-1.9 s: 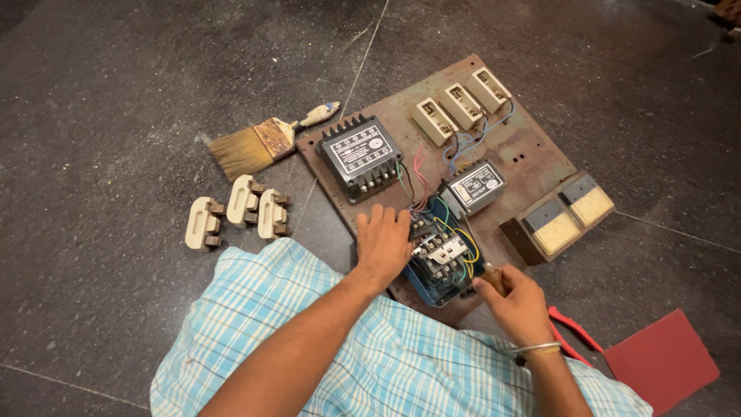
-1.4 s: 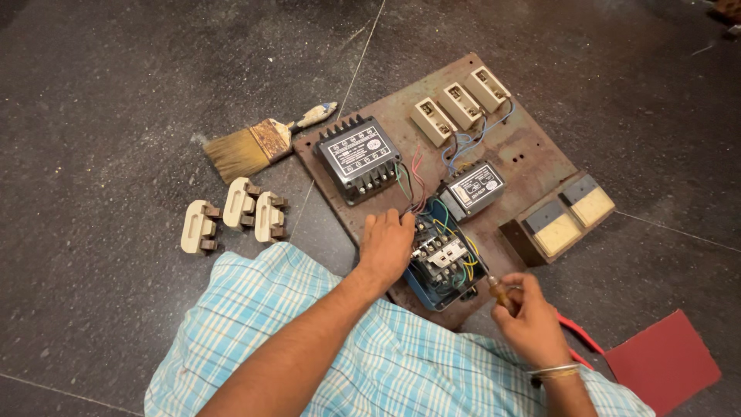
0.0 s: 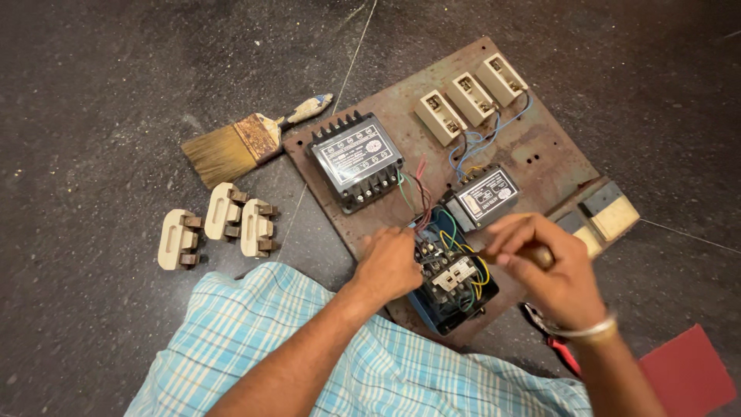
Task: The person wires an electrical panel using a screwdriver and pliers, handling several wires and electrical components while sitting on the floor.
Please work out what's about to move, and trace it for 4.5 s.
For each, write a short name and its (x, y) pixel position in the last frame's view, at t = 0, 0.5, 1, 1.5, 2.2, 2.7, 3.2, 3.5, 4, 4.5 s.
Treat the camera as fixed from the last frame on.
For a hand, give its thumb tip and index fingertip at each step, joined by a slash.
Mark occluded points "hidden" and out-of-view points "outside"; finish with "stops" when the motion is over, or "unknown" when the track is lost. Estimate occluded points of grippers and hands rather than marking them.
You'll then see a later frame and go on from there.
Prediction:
screwdriver with amber handle: (500, 256) (492, 250) (481, 245) (489, 234) (486, 237) (483, 236) (487, 236) (481, 240) (496, 249) (500, 260)
black relay with red wires: (424, 246) (423, 247) (422, 251) (412, 267) stops
left hand: (413, 265)/(409, 243) (411, 267)/(404, 248) (407, 271)/(402, 256) (421, 235)/(416, 224) (491, 258)/(487, 244) (503, 254)/(515, 223) (500, 254)/(503, 227) (500, 262)/(500, 238) (448, 242)/(476, 233) (447, 239)/(448, 238)
right hand: (496, 258)/(505, 256) (545, 219)/(527, 242) (519, 222)/(514, 251) (499, 204)/(514, 209) (524, 258)/(501, 251) (519, 254)/(496, 234) (503, 253)/(501, 233) (501, 242)/(529, 235) (535, 260)/(519, 261) (530, 274)/(524, 273)

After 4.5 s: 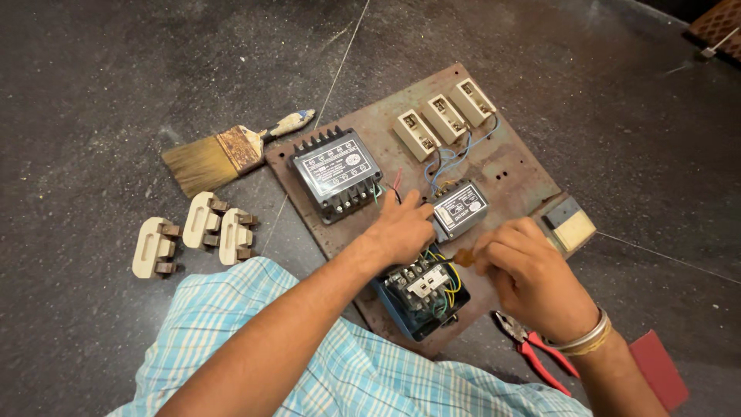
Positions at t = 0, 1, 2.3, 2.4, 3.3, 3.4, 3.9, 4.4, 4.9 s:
screwdriver with amber handle: (465, 257) (477, 262) (454, 309) (449, 308) (445, 314) (443, 308) (444, 306) (453, 297) (459, 306)
left hand: (420, 244)/(421, 244) (416, 252)/(419, 230) (404, 309)/(396, 299) (408, 309)/(395, 299) (406, 306)/(395, 293) (405, 307)/(395, 292) (403, 305)/(397, 292) (402, 307)/(392, 298) (409, 308)/(402, 298)
right hand: (492, 269)/(486, 268) (504, 260)/(503, 244) (457, 299)/(462, 288) (454, 297)/(458, 289) (474, 277)/(472, 292) (465, 264)/(464, 295) (462, 300)/(487, 307) (450, 301)/(471, 296) (456, 283)/(466, 276)

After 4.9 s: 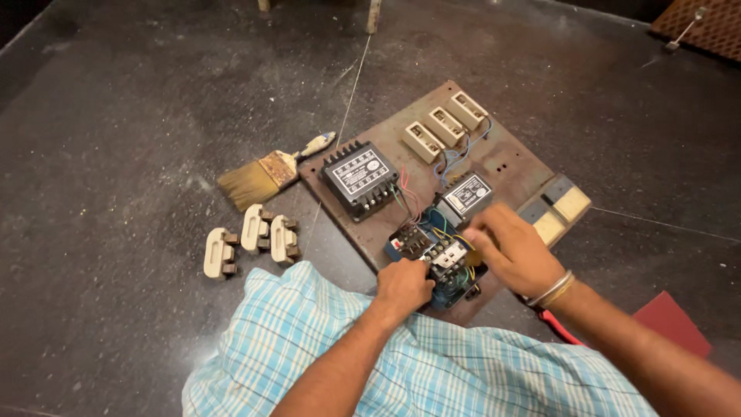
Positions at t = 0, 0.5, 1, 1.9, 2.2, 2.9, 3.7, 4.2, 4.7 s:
screwdriver with amber handle: (474, 256) (475, 257) (477, 259) (476, 258) (474, 258) (481, 261) (500, 256) (547, 248) (494, 257)
black relay with red wires: (411, 242) (411, 242) (411, 242) (411, 242) (411, 242) (414, 237) (407, 228) (348, 186) (417, 147)
left hand: (432, 284)/(424, 277) (432, 283)/(422, 276) (431, 283)/(422, 276) (433, 280)/(426, 277) (432, 284)/(426, 281) (415, 243)/(406, 230) (418, 233)/(401, 225) (358, 198)/(351, 172) (424, 157)/(420, 136)
right hand: (468, 234)/(476, 232) (482, 260)/(477, 257) (481, 257)/(481, 245) (479, 249)/(504, 242) (489, 256)/(491, 243) (493, 259)/(497, 243) (515, 257)/(528, 228) (578, 268)/(556, 263) (527, 280)/(529, 279)

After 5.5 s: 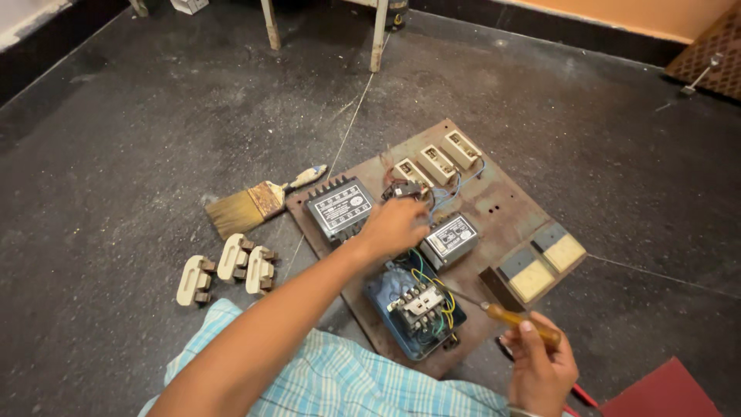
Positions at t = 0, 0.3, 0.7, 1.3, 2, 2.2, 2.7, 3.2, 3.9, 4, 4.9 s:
screwdriver with amber handle: (496, 312) (499, 328) (482, 316) (513, 309) (486, 320) (439, 286) (391, 267) (386, 272) (383, 277) (384, 280) (522, 323)
left hand: (424, 231)/(424, 217) (400, 324)/(399, 291) (405, 326)/(396, 294) (422, 324)/(414, 298) (370, 277)/(365, 263) (373, 279)/(362, 256) (360, 280)/(365, 275) (361, 280)/(365, 277) (360, 281)/(366, 275) (361, 279)/(366, 274) (415, 327)/(423, 288)
right hand: (530, 328)/(535, 316) (544, 321)/(538, 314) (510, 316)/(518, 311) (551, 311)/(555, 309) (523, 323)/(530, 313) (458, 283)/(469, 271) (396, 260)/(397, 239) (394, 269)/(393, 256) (411, 248)/(402, 266) (413, 246)/(405, 268) (504, 299)/(508, 301)

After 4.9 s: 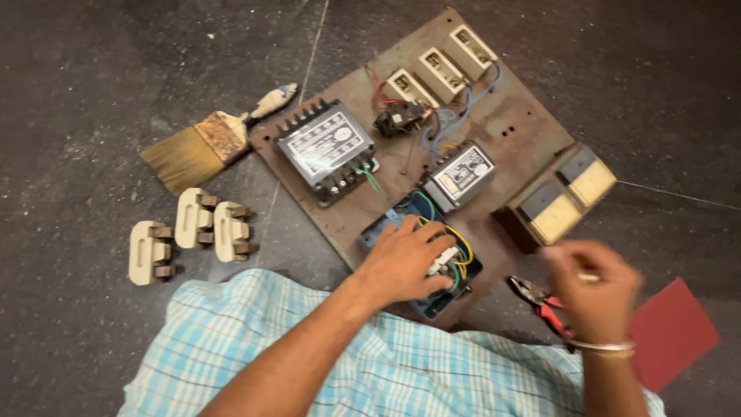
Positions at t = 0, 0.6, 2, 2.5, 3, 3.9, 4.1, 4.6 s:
screwdriver with amber handle: (573, 278) hidden (678, 340) outside outside (525, 280) (514, 273) (497, 245)
left hand: (446, 286)/(452, 241) (440, 295)/(450, 238) (469, 236)/(459, 199) (293, 101)/(269, 55) (285, 126)/(266, 82) (448, 290)/(450, 245) (439, 295)/(448, 246) (437, 291)/(451, 244)
right hand: (552, 251)/(554, 252) (476, 257)/(476, 261) (736, 369)/(717, 286) unknown

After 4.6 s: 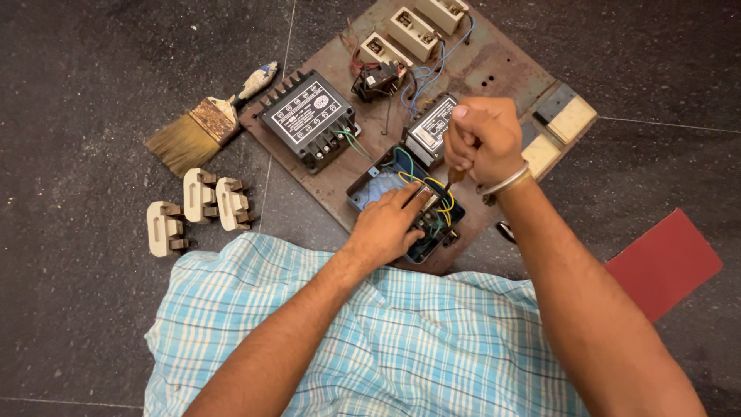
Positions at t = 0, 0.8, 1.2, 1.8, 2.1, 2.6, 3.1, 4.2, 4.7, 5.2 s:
screwdriver with amber handle: (455, 176) (448, 178) (463, 176) (443, 191) (441, 192) (437, 194) (447, 187) hidden (446, 193) (452, 189)
left hand: (420, 237)/(427, 190) (419, 237)/(426, 192) (424, 231)/(427, 190) (449, 205)/(446, 181) (446, 200)/(453, 180) (453, 203)/(451, 188) (455, 205)/(454, 176) (457, 215)/(457, 195) (453, 203)/(460, 188) (460, 209)/(455, 181)
right hand: (463, 110)/(478, 142) (462, 136)/(464, 175) (457, 146)/(472, 167) (449, 196)/(440, 181) (459, 213)/(430, 207) (456, 202)/(444, 184) (434, 206)/(456, 175) (470, 209)/(444, 204) (455, 194)/(475, 170) (442, 208)/(438, 174)

